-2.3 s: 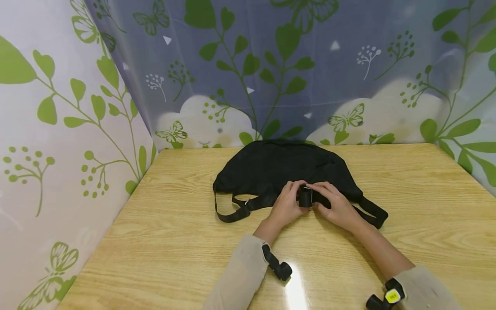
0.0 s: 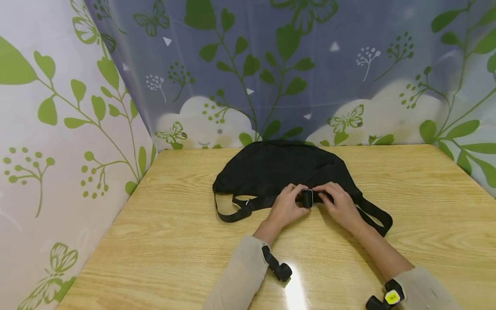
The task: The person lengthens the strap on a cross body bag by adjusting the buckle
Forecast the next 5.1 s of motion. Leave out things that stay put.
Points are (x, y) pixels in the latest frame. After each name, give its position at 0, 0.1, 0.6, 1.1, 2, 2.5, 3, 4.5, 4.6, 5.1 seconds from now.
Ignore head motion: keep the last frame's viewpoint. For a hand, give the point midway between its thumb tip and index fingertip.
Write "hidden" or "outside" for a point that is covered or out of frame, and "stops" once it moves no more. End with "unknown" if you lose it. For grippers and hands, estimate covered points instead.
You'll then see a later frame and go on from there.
left hand: (306, 197) (306, 197) (305, 194) (302, 192) (307, 191) (303, 187) (293, 187) (296, 186) stops
right hand: (313, 191) (314, 191) (318, 188) (326, 185) (311, 190) stops

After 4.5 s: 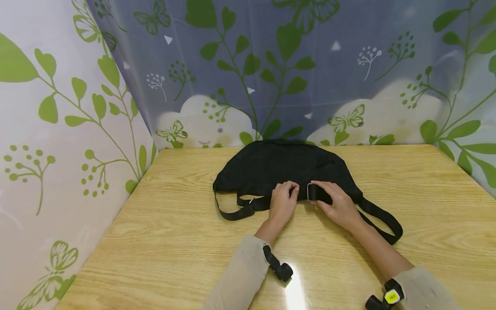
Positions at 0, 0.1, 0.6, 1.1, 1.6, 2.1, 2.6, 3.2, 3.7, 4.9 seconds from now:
left hand: (296, 186) (298, 186) (298, 184) (297, 185) (301, 186) (300, 188) (308, 193) stops

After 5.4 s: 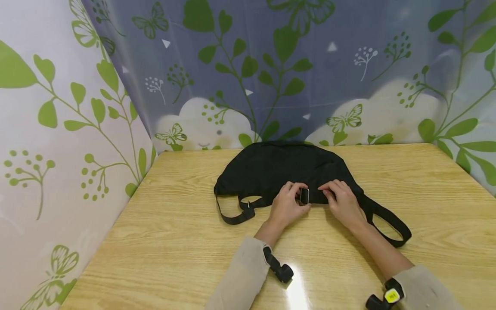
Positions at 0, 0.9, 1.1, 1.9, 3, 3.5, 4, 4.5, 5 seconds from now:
left hand: (306, 195) (261, 205) (249, 207) (234, 222) (265, 235) (245, 240) (259, 232) (242, 238) (275, 241)
right hand: (318, 190) (314, 211) (317, 214) (319, 241) (343, 225) (361, 244) (353, 241) (362, 239) (353, 235)

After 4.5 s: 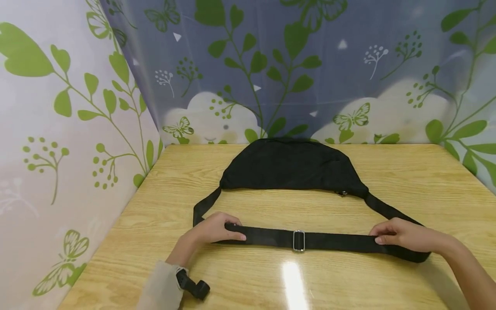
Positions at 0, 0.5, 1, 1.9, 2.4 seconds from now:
left hand: (246, 231) (279, 235) (302, 246) (303, 290) (235, 191)
right hand: (365, 236) (356, 231) (354, 243) (374, 203) (370, 199)

